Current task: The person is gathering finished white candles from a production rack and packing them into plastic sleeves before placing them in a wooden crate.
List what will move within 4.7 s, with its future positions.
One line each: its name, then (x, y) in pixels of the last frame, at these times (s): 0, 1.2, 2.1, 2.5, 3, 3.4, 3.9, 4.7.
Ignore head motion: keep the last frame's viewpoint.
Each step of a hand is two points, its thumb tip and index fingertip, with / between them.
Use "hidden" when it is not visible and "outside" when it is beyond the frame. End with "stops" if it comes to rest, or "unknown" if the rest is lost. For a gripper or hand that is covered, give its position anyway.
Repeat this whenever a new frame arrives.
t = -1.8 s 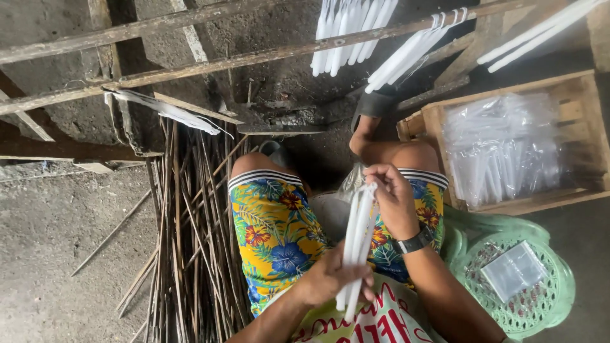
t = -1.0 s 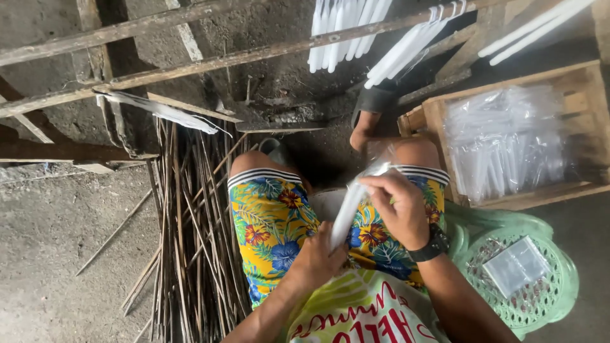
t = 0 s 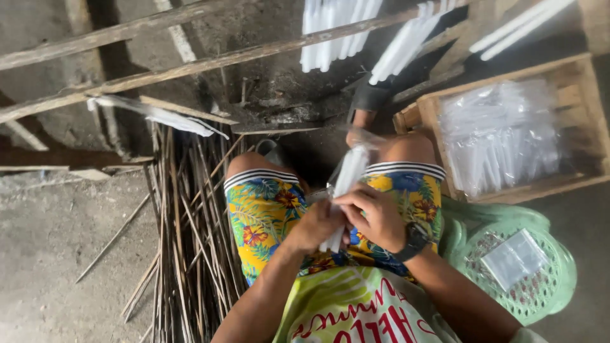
bunch of white candles: (344, 195) (415, 151) hidden hidden hidden hidden hidden hidden
clear plastic sleeve: (352, 170) (417, 148) hidden hidden hidden hidden hidden hidden
bunch of white candles: (402, 48) (402, 48) (402, 48) (402, 48) (402, 48) (402, 48) (402, 48) (404, 71)
clear plastic sleeve: hidden hidden hidden (523, 260) (524, 272) (555, 290) (387, 210) (457, 63)
left hand: (349, 217)/(353, 220) (411, 165)/(411, 139) (373, 168)/(356, 147) (389, 181)/(379, 159) (362, 227)/(353, 203) (385, 232)/(383, 205) (401, 238)/(403, 237) (435, 41)/(425, 37)
right hand: (345, 198)/(338, 197) (446, 175)/(446, 147) (552, 172)/(555, 168) (549, 272)/(548, 284) (554, 291)/(543, 290) (574, 314)/(558, 308) (419, 262)/(422, 251) (486, 53)/(498, 57)

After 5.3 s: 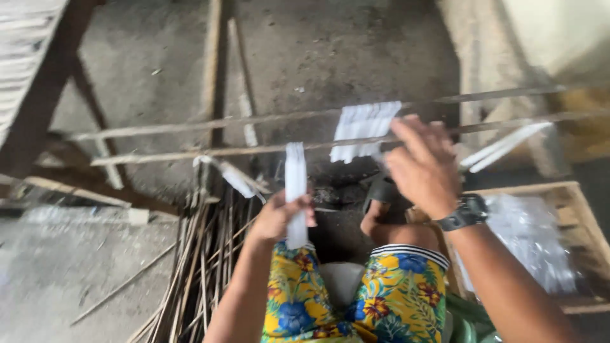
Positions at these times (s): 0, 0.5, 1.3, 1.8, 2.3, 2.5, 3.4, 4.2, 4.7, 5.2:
bunch of white candles: (296, 198) (256, 206) outside (254, 256) outside outside (343, 250) (343, 282) (325, 266) (332, 264)
clear plastic sleeve: (375, 178) (325, 185) (355, 175) (348, 237) (341, 305) (343, 300) (372, 276) (369, 291) (355, 280) (355, 282)
long wooden stick: (334, 144) (330, 132) (358, 128) (322, 209) (53, 225) (119, 249) hidden hidden hidden hidden
left hand: (309, 199)/(310, 199) (263, 201)/(268, 194) (2, 252)/(1, 259) (246, 266)/(238, 269) outside outside (360, 272)/(349, 261) (371, 304)/(366, 291) (347, 274)/(344, 270) (350, 279)/(346, 269)
right hand: (390, 161)/(395, 162) (346, 149)/(351, 149) (379, 142)/(382, 147) (277, 259)/(268, 255) (362, 281)/(359, 280) (371, 285)/(364, 282) (378, 267)/(380, 253) (373, 276)/(382, 290) (374, 273)/(376, 277) (368, 277)/(372, 279)

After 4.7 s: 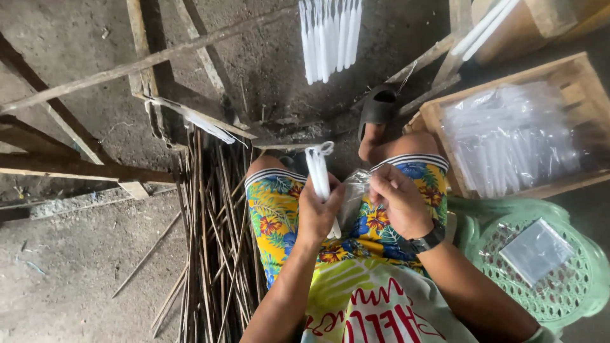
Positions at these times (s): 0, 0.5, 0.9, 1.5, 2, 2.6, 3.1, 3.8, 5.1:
bunch of white candles: (321, 186) (327, 182) (320, 215) (359, 239) (347, 208) (339, 194) (355, 178) (407, 155) hidden
clear plastic sleeve: (354, 192) (354, 194) (355, 180) (365, 187) (353, 178) (339, 189) (360, 170) (408, 156) hidden
left hand: (343, 187)/(339, 184) (347, 191)/(341, 182) (338, 213)/(342, 214) (367, 247)/(372, 249) (360, 214)/(362, 217) (322, 180)/(326, 180) (349, 193)/(349, 180) (412, 144)/(416, 136) (369, 182)/(365, 181)
right hand: (370, 179)/(372, 184) (365, 185)/(369, 186) (378, 176)/(383, 172) (381, 176)/(376, 171) (356, 189)/(347, 186) (346, 192)/(340, 189) (343, 186)/(339, 180) (404, 161)/(401, 138) (542, 188)/(537, 190)

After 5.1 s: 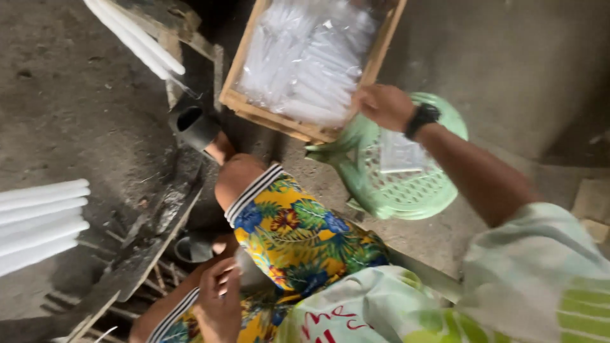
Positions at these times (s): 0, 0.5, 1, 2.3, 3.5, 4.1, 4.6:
clear plastic sleeve: hidden (405, 152) (402, 147) (452, 169) outside (183, 308) (196, 335)
row of white candles: (40, 214) (40, 214) (40, 214) (40, 214) (40, 214) (40, 214) outside
left hand: (231, 267)/(231, 261) (245, 293)/(242, 286) (246, 291)/(244, 286) (248, 294)/(244, 286) outside outside outside
right hand: (359, 102)/(358, 104) (434, 145)/(429, 145) (425, 137)/(427, 135) (471, 132)/(460, 137) (221, 314)/(228, 308) (223, 246)/(233, 245) (203, 303)/(208, 298)

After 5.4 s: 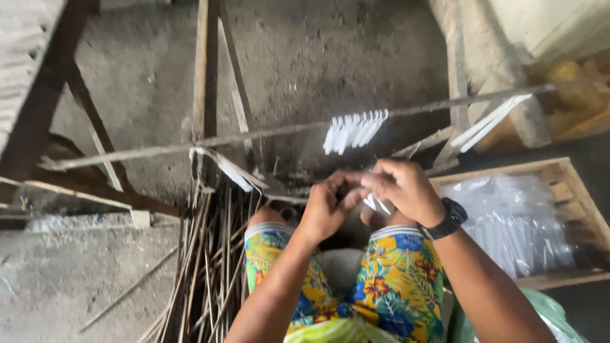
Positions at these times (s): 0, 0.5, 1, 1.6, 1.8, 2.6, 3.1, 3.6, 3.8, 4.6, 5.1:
long wooden stick: (310, 126) (310, 126) (310, 128) (311, 125) (311, 125) (310, 122) (305, 123) (292, 129) (279, 112) (319, 125) (303, 124)
clear plastic sleeve: (374, 198) (389, 176) (390, 154) (389, 153) (386, 156) (385, 153) (381, 158) (334, 169) (344, 156) (350, 159) (357, 196)
bunch of white candles: (335, 136) (335, 136) (338, 143) (331, 151) (328, 151) (312, 167) (284, 179) (266, 193) (235, 184) (137, 208) (326, 194)
row of white candles: (363, 130) (363, 130) (366, 138) (366, 133) (363, 136) (359, 134) (360, 136) (336, 142) (344, 142) (365, 138) (377, 135)
left hand: (366, 195)/(359, 180) (330, 160)/(323, 157) (335, 146)/(329, 142) (339, 148)/(331, 146) (342, 150)/(333, 146) (322, 136)/(318, 135) (304, 159)/(308, 155) (293, 186)/(305, 172) (271, 173)/(276, 162) (159, 196)/(166, 202) (358, 208)/(353, 206)
right hand: (365, 184)/(373, 190) (395, 157)/(406, 158) (394, 142)/(406, 139) (391, 140)/(403, 137) (391, 140)/(403, 137) (391, 139)/(403, 135) (381, 140)/(391, 137) (320, 148)/(328, 145) (331, 133)/(338, 130) (341, 144)/(348, 142) (359, 196)/(362, 200)

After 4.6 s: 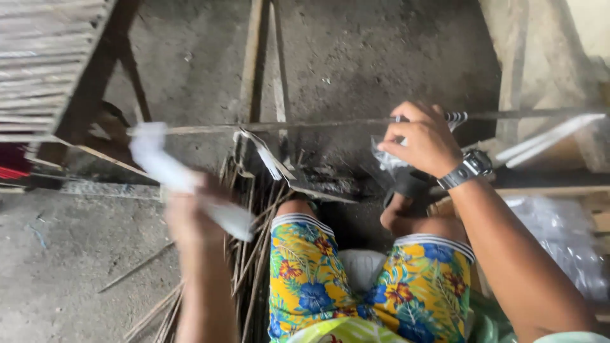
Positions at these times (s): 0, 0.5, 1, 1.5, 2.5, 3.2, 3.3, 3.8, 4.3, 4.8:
long wooden stick: (367, 122) (354, 119) stops
clear plastic sleeve: (391, 160) (394, 200) (379, 190) (376, 206) (375, 229) (381, 225) (386, 219) (379, 224) (379, 220) (393, 223)
bunch of white candles: (191, 186) (371, 197) (346, 191) (370, 264) (371, 239) (377, 233) (381, 228) (377, 227) (377, 223) (394, 225)
row of white candles: (409, 140) (421, 139) stops
left hand: (202, 176)/(207, 183) (396, 212)/(389, 209) (365, 193)/(362, 195) (383, 269)/(386, 262) (368, 227)/(378, 243) (375, 243)/(366, 227) (376, 245)/(367, 224) (375, 234)/(369, 213) (382, 235)/(371, 212) (392, 218)/(387, 209)
right hand: (383, 144)/(391, 143) (396, 200)/(398, 204) (400, 199)/(401, 200) (395, 203)/(397, 202) (382, 229)/(375, 227) (389, 220)/(383, 217) (390, 218)/(384, 215) (393, 221)/(385, 218) (392, 220)/(385, 216) (399, 242)/(389, 225)

